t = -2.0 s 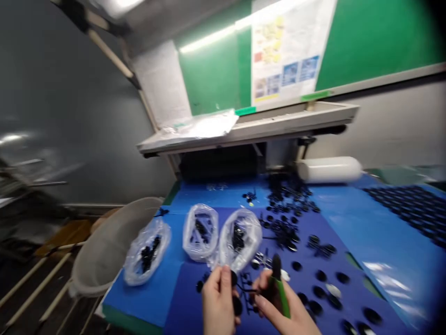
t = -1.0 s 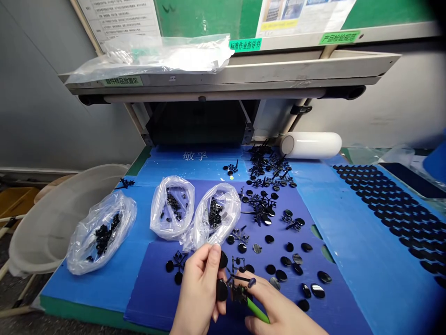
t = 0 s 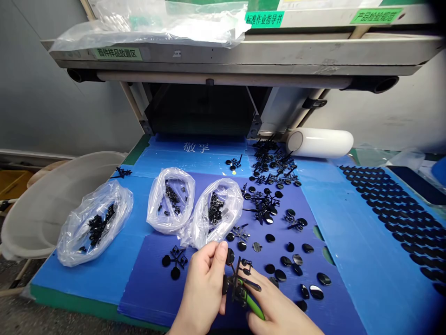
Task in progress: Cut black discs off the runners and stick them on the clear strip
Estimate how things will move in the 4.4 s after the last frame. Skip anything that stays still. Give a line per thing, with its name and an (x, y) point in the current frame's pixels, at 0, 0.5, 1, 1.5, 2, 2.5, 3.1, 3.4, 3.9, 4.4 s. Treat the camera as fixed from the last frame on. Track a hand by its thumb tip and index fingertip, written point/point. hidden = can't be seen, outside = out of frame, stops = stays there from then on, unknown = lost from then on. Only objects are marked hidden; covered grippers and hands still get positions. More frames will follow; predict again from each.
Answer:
green-handled cutters: (249, 297) (243, 295) (236, 281) (229, 284) (214, 298) (210, 307) (208, 308) (211, 306) (286, 309) (321, 313)
black plastic runner with discs: (238, 278) (236, 276) (223, 266) (219, 265) (206, 272) (201, 282) (199, 277) (191, 269) stops
glossy black disc: (229, 257) (225, 257) (212, 251) (202, 273) (185, 290) (179, 303) (182, 298) (185, 289) (244, 301) (287, 309)
left hand: (228, 243)/(225, 268) (225, 243)/(222, 268) (211, 241)/(209, 263) (200, 266)/(200, 290) (183, 287)/(179, 321) (179, 301)/(177, 323) (179, 292)/(175, 312) (184, 284)/(179, 306) (241, 292)/(234, 320) (289, 302)/(278, 326)
right hand: (263, 319)/(226, 282) (254, 309)/(233, 301) (248, 294)/(234, 282) (243, 303)/(227, 288) (229, 317)/(214, 305) (224, 327)/(209, 316) (221, 326)/(205, 307) (222, 327)/(213, 319) (269, 321)/(279, 324) (297, 310)/(306, 314)

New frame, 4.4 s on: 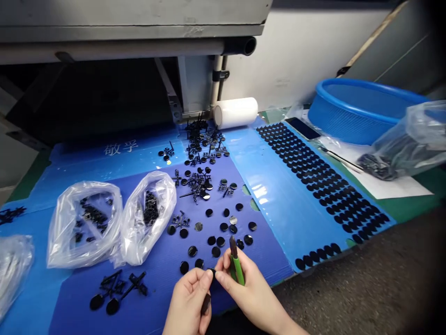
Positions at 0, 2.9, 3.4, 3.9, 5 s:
green-handled cutters: (236, 262) hidden hidden (152, 264) (163, 280)
black plastic runner with two discs: (110, 288) hidden hidden (128, 283) (134, 291)

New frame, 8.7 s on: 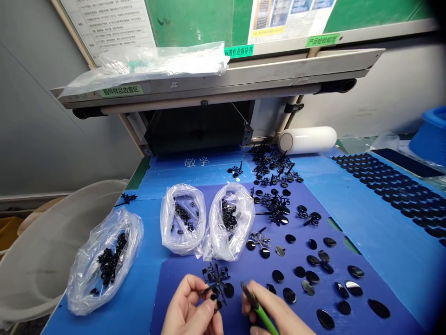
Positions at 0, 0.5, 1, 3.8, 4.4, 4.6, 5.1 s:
green-handled cutters: (258, 309) (253, 279) (255, 276) (245, 318) (245, 315) (241, 311) (242, 281)
black plastic runner with discs: hidden (220, 300) (225, 301) hidden (227, 323) (222, 316) (215, 308)
right hand: (257, 322)/(249, 306) (234, 295)/(240, 292) (231, 293)/(244, 291) (261, 331)/(235, 307) (260, 325)/(243, 314) (252, 320)/(243, 318) (229, 309)/(236, 300)

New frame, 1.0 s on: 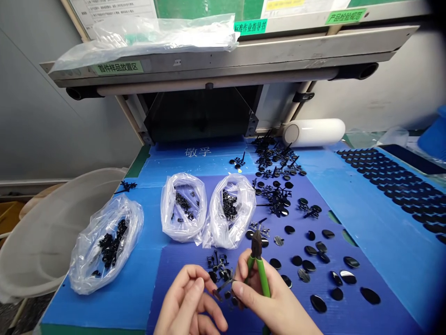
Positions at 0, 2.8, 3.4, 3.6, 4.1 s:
green-handled cutters: (258, 264) (244, 302) (244, 300) (240, 296) (244, 268)
black plastic runner with discs: (226, 287) hidden (228, 307) (223, 300) (217, 293)
right hand: (234, 280)/(246, 278) (259, 314)/(235, 292) (259, 309)/(243, 299) (251, 304)/(243, 302) (231, 294)/(237, 286)

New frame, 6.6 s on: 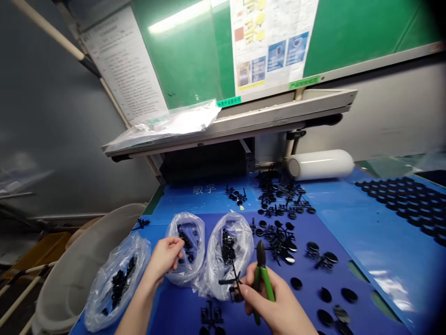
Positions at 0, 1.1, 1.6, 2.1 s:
green-handled cutters: (262, 274) hidden hidden (307, 314)
black plastic runner with discs: (235, 284) hidden hidden (278, 328)
left hand: (188, 239)/(187, 248) (190, 235)/(188, 238) unknown

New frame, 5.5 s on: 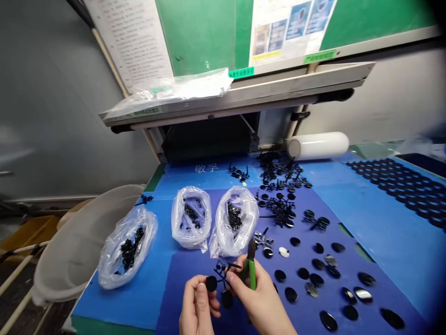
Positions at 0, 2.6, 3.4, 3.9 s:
green-handled cutters: (251, 263) (232, 304) (215, 292) (217, 293)
black plastic runner with two discs: (224, 276) (228, 287) stops
left hand: (199, 283)/(204, 282) (197, 253)/(199, 274) (188, 270)/(186, 293) (187, 275)/(183, 297)
right hand: (228, 269)/(239, 272) (243, 314)/(225, 296) (227, 307)/(210, 293) (228, 303)/(215, 297)

